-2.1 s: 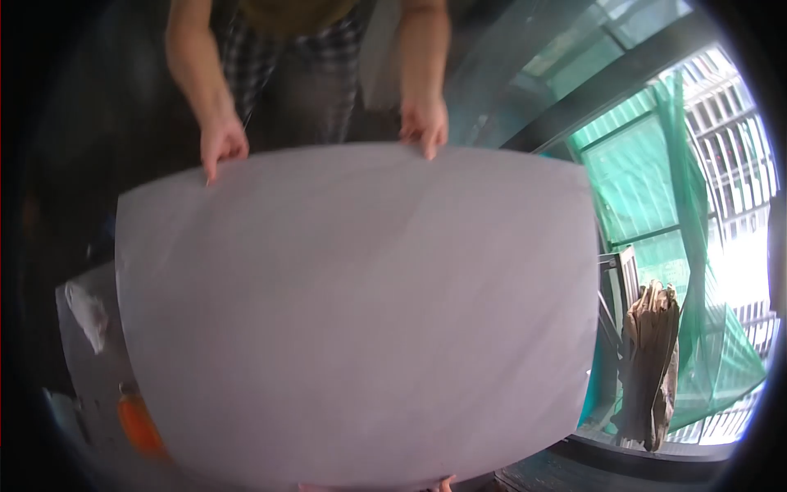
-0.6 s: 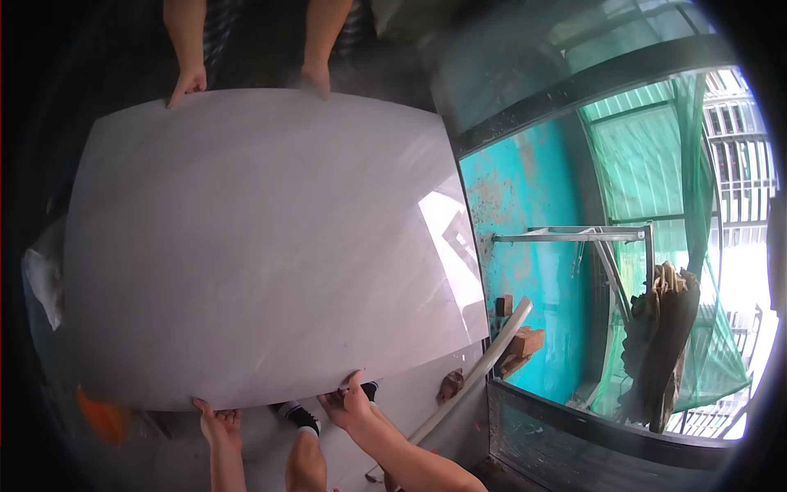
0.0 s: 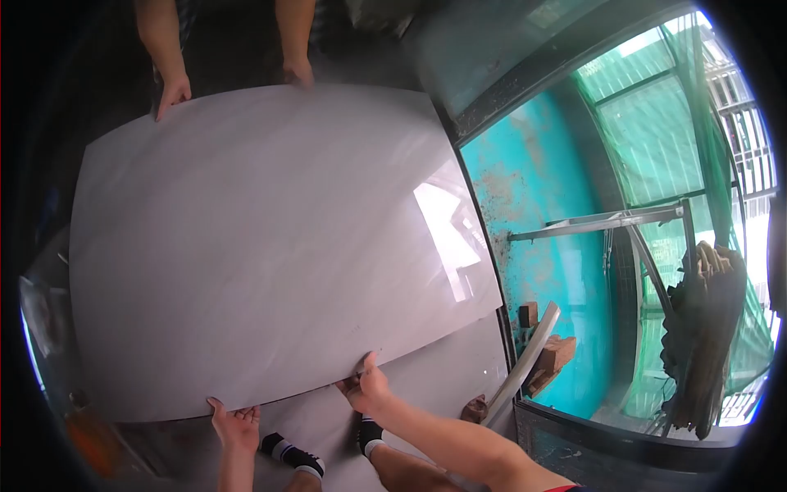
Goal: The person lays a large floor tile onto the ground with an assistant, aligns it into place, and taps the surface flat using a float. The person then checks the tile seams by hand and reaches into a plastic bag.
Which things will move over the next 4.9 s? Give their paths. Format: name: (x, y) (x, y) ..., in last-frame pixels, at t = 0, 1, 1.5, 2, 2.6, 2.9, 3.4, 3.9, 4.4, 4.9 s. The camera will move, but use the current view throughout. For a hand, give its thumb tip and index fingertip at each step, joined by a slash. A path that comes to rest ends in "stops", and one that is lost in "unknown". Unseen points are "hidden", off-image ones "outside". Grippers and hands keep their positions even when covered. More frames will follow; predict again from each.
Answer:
large gray floor tile: (277, 246) (321, 275) (328, 274) (325, 276) (323, 277) (311, 278) (208, 296) (197, 312) (256, 286) (277, 292)
left hand: (207, 394)/(235, 390) (245, 393)/(268, 385) (256, 394)/(279, 390) (261, 395)/(282, 390) (265, 395)/(285, 391) (268, 393)/(287, 392) (293, 388)/(299, 388) (295, 395)/(295, 393) (292, 402)/(293, 393) (294, 409)/(294, 392)
right hand: (371, 351)/(350, 356) (383, 351)/(366, 353) (389, 352)/(371, 354) (386, 354)/(373, 357) (385, 355)/(372, 358) (385, 356)/(374, 359) (292, 372)/(307, 372) (226, 405)/(238, 412) (254, 387)/(253, 400) (341, 375)/(334, 380)

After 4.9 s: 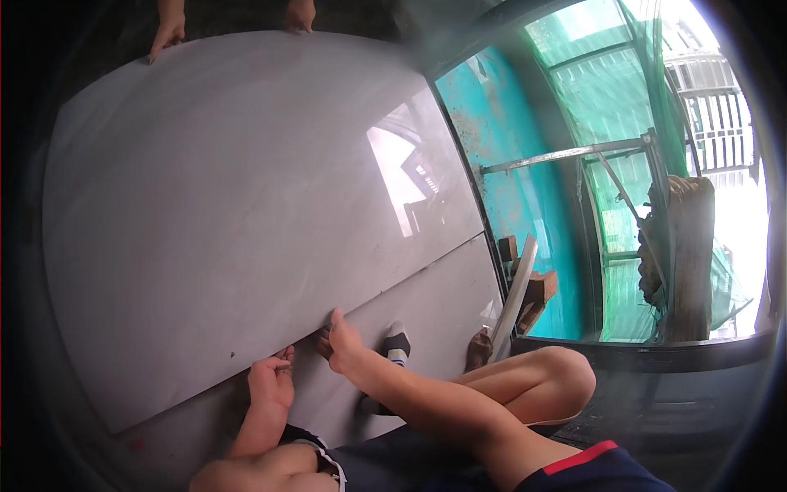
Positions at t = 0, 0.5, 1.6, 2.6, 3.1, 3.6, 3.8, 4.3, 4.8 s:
large gray floor tile: (252, 203) (239, 212) (244, 220) (191, 247) (133, 256) (96, 267) (99, 260) (105, 259) (101, 264)
left hand: (282, 363)/(278, 342) (284, 364)/(279, 343) (68, 346)/(72, 351) (77, 342)/(83, 342) (73, 344)/(87, 352) (76, 348)/(90, 358) stops
right hand: (336, 308)/(325, 320) (376, 288)/(360, 299) (369, 284)/(360, 289) (362, 279)/(376, 293) (299, 248)/(325, 265) (185, 290)/(209, 289) (197, 284)/(222, 282) (228, 277)/(250, 278) (206, 293)/(227, 293)

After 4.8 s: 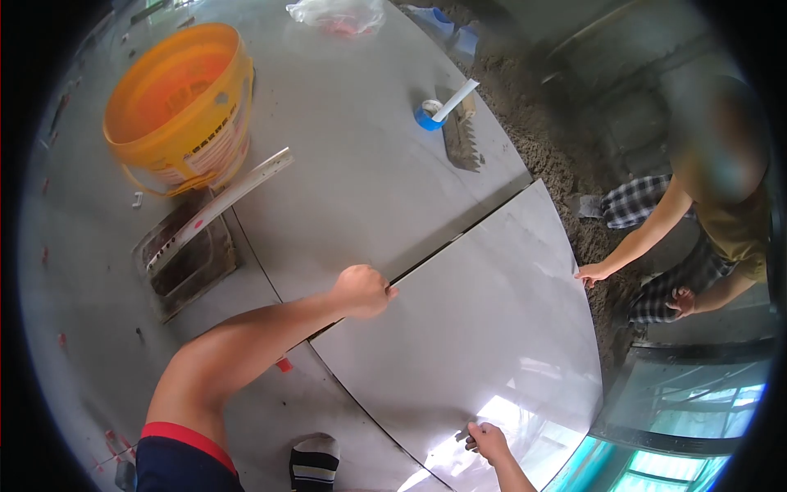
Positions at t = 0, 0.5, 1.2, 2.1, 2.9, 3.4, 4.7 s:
large gray floor tile: (486, 338) (476, 331) (457, 331) stops
left hand: (393, 287)/(373, 303) (423, 270)/(414, 262) (398, 465)/(373, 460) (450, 439)/(445, 423) outside outside outside
right hand: (470, 426)/(471, 437) (463, 419)/(465, 431) (532, 467)/(533, 479) outside outside outside outside

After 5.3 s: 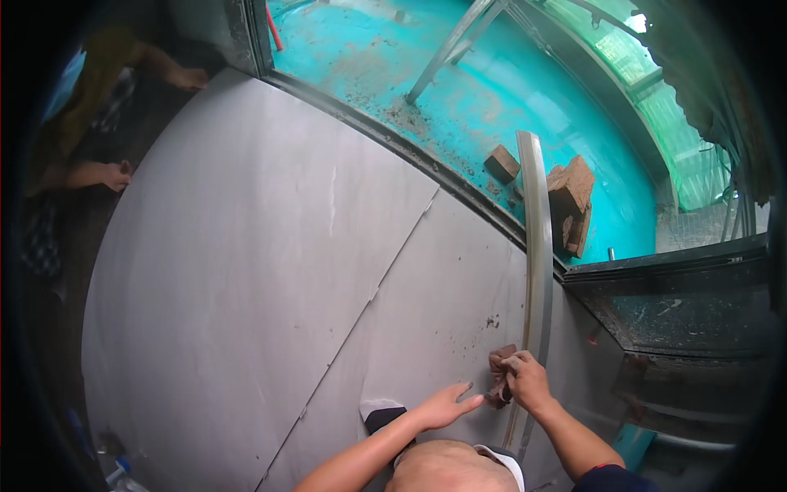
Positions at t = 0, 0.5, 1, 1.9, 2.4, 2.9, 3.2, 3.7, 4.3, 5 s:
tapping float with long white handle: hidden hidden outside outside (161, 441) (93, 321) (68, 228) (61, 343) (84, 380) (85, 400)
left hand: (478, 396)/(467, 384) (213, 449)/(218, 456) outside outside (179, 459)/(176, 453) (144, 446)/(135, 443) (145, 446)/(136, 442) unknown
right hand: (506, 372)/(504, 363) (383, 352)/(373, 336) (276, 366)/(277, 357) (174, 486)/(172, 472) (213, 475)/(217, 476) (92, 333)/(116, 349) (86, 260)/(106, 244) (71, 362)/(90, 371) (93, 391)/(111, 402) (86, 402)/(103, 410)

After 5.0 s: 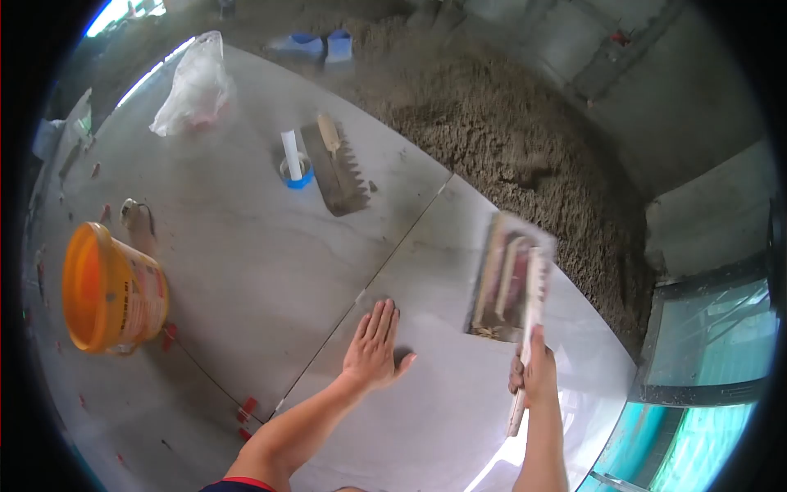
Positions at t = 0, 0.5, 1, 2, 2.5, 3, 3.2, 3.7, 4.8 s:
tapping float with long white handle: (509, 280) (466, 322) (485, 412) (576, 454) (535, 473) (607, 489) (626, 477) (644, 471) (608, 432)
right hand: (535, 327)/(516, 355) (491, 355)/(479, 381) (525, 439)/(513, 453) (557, 487)/outside (529, 488)/outside outside outside outside (610, 439)/(592, 447)

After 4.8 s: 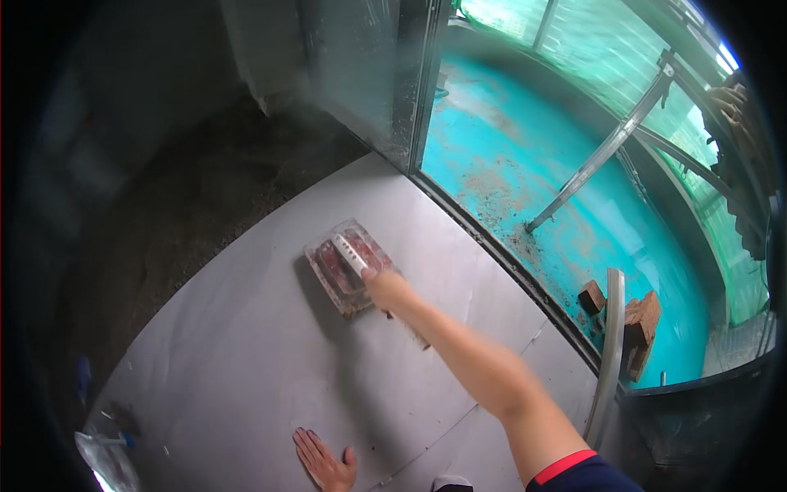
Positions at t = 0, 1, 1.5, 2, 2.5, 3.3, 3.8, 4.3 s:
tapping float with long white handle: (352, 267) (371, 274) (379, 303) (394, 285) (394, 287) (390, 309) (355, 326) (346, 328)
left hand: (347, 447)/(307, 432) (350, 449)/(309, 432) (405, 281)/(374, 262) (418, 283)/(390, 263) (415, 285)/(392, 268) (394, 274)/(379, 265) (439, 454)/(419, 430) (373, 441)/(326, 434)
right hand: (362, 267)/(376, 293) (384, 282)/(394, 312) (483, 281)/(499, 266) (485, 280)/(505, 264) (483, 279)/(504, 263) (486, 277)/(506, 264) (373, 355)/(390, 366) (365, 362)/(380, 374)

